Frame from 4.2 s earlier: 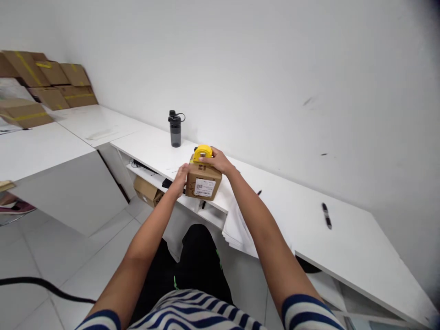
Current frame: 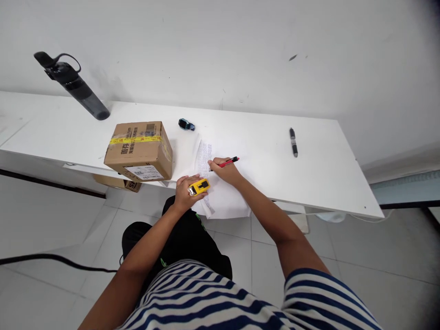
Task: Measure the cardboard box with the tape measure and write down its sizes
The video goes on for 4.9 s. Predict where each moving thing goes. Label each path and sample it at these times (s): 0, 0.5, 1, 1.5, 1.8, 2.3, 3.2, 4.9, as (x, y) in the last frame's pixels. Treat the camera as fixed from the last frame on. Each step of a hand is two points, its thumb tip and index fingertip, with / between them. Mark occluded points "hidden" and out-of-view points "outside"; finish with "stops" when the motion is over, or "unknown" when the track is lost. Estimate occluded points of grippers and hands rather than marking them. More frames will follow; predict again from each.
small cardboard box with yellow tape: (140, 150) (140, 150) (140, 150) (140, 150) (140, 150) (140, 150) (140, 150) (145, 170)
yellow tape measure: (199, 187) (199, 187) (200, 188) (199, 188) (199, 188) (202, 191) (108, 147) (113, 144)
red pen: (226, 163) (227, 162) (228, 161) (228, 161) (228, 160) (227, 163) (199, 175) (199, 175)
left hand: (208, 193)/(201, 181) (208, 194)/(198, 182) (209, 194)/(199, 183) (209, 195)/(200, 182) (209, 196)/(199, 183) (211, 198)/(201, 185) (78, 157)/(64, 139) (116, 157)/(113, 142)
right hand: (209, 161)/(218, 169) (210, 160)/(217, 170) (212, 161)/(219, 169) (212, 160)/(221, 168) (212, 159)/(222, 168) (220, 154)/(219, 153) (93, 150)/(114, 138) (112, 147)/(99, 130)

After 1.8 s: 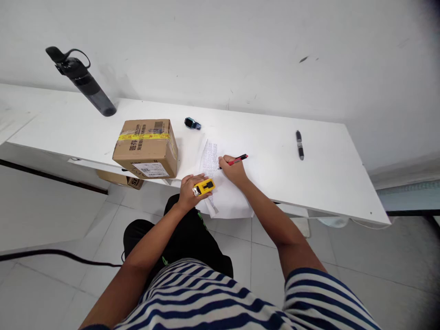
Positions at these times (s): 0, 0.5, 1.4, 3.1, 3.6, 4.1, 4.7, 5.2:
small cardboard box with yellow tape: (146, 148) (146, 148) (146, 148) (148, 168) (147, 167) (146, 171) (149, 165) (145, 164)
yellow tape measure: (203, 187) (206, 191) (120, 142) (122, 140) (122, 123) (123, 136) (183, 170) (155, 147)
red pen: (234, 160) (233, 164) (207, 174) stops
left hand: (213, 196)/(203, 182) (214, 198)/(205, 184) (91, 151)/(75, 133) (124, 153)/(121, 138) (141, 156)/(113, 149) (133, 154)/(123, 134) (134, 152)/(130, 137) (132, 149)/(128, 134)
right hand: (218, 159)/(228, 168) (226, 154)/(225, 153) (106, 145)/(125, 134) (122, 143)/(109, 126) (115, 120)/(110, 97) (119, 137)/(112, 120) (180, 178)/(177, 159) (151, 154)/(150, 134)

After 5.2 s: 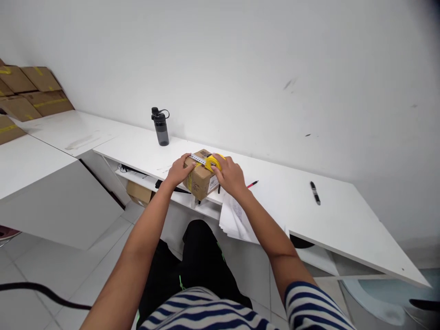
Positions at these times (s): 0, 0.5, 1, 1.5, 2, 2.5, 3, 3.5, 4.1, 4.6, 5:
small cardboard box with yellow tape: (201, 174) (200, 177) (199, 178) (214, 175) stops
yellow tape measure: (214, 163) (192, 143) (208, 151) (202, 154) (201, 156) (226, 163) (243, 165) stops
left hand: (194, 163)/(191, 154) (187, 167)/(179, 158) (178, 174)/(175, 166) (189, 174)/(181, 167) (201, 167)/(190, 158) (199, 168)/(198, 159) stops
right hand: (212, 167)/(212, 155) (192, 142)/(194, 132) (214, 146)/(215, 137) (207, 148)/(203, 144) (201, 156)/(199, 145) (230, 165)/(225, 152) (247, 169)/(242, 156) (239, 166)/(244, 156) (241, 164)/(246, 159) stops

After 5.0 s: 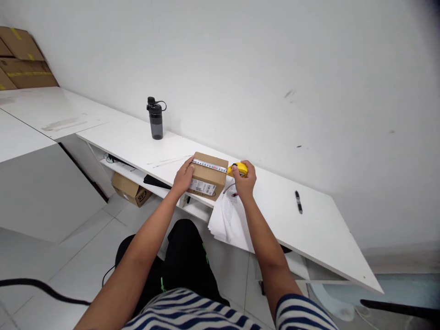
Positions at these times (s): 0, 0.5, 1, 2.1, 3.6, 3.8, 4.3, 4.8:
yellow tape measure: (239, 171) (201, 158) (210, 160) (213, 149) stops
red pen: (236, 194) (236, 194) (236, 194) (264, 195) (259, 198) stops
left hand: (191, 167)/(193, 158) (192, 165)/(179, 155) (218, 173)/(201, 146) (221, 156)/(211, 141) (224, 154)/(211, 141) (226, 153)/(211, 142) (224, 153)/(212, 138) (221, 154)/(208, 140)
right hand: (235, 168)/(240, 163) (195, 161)/(199, 149) (235, 153)/(225, 146) (248, 190)/(243, 200) (243, 194)/(245, 205) (244, 194)/(246, 205) (246, 193)/(247, 204) (249, 191)/(247, 197)

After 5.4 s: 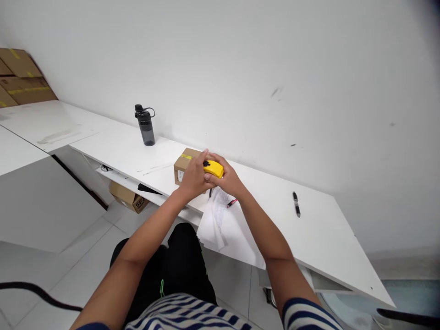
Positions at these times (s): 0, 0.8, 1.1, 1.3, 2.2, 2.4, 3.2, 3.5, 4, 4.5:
small cardboard box with yellow tape: (189, 168) (194, 178) (196, 171) (196, 171) (198, 179) (197, 180) (198, 177) (198, 176) (197, 176) (184, 176)
yellow tape measure: (213, 169) (189, 155) (217, 163) (227, 167) (199, 149) (196, 153) (211, 182) (213, 182) (211, 172) (203, 159)
left hand: (219, 181)/(206, 148) (187, 163)/(180, 155) (188, 163)/(182, 155) (188, 162)/(182, 155) (187, 176)/(179, 170) (182, 166)/(172, 157) (185, 166)/(181, 161) (185, 166)/(180, 162) (184, 166)/(179, 162) (163, 179)/(159, 174)
right hand: (205, 178)/(209, 155) (188, 160)/(185, 148) (214, 167)/(210, 157) (224, 171)/(223, 160) (194, 148)/(200, 138) (193, 152)/(199, 140) (208, 183)/(209, 174) (209, 186)/(209, 173) (206, 176)/(211, 163) (198, 166)/(204, 152)

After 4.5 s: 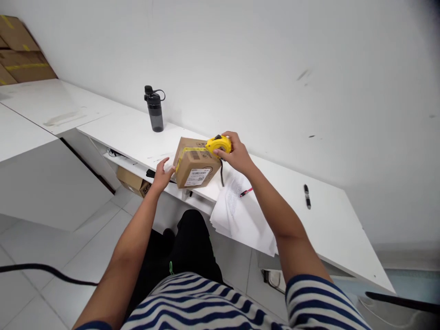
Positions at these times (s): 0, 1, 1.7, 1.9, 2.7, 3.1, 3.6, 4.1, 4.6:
yellow tape measure: (219, 145) (193, 152) (222, 149) (198, 149) (229, 201) (230, 190) (230, 194) (229, 189) (229, 190)
red pen: (247, 192) (247, 192) (247, 192) (247, 192) (247, 192) (264, 180) (267, 190) stops
left hand: (175, 165)/(169, 159) (185, 162)/(183, 148) (185, 159)/(185, 150) (187, 157)/(173, 142) (232, 201)/(229, 202) (233, 187)/(230, 192) (232, 189)/(228, 193) (230, 183)/(227, 191) (232, 182)/(229, 190)
right hand: (214, 152)/(221, 137) (194, 156)/(185, 145) (220, 155)/(214, 141) (196, 153)/(191, 139) (261, 184)/(259, 173) (254, 184)/(252, 183) (247, 185)/(248, 196) (245, 188)/(248, 198) (245, 189)/(249, 199)

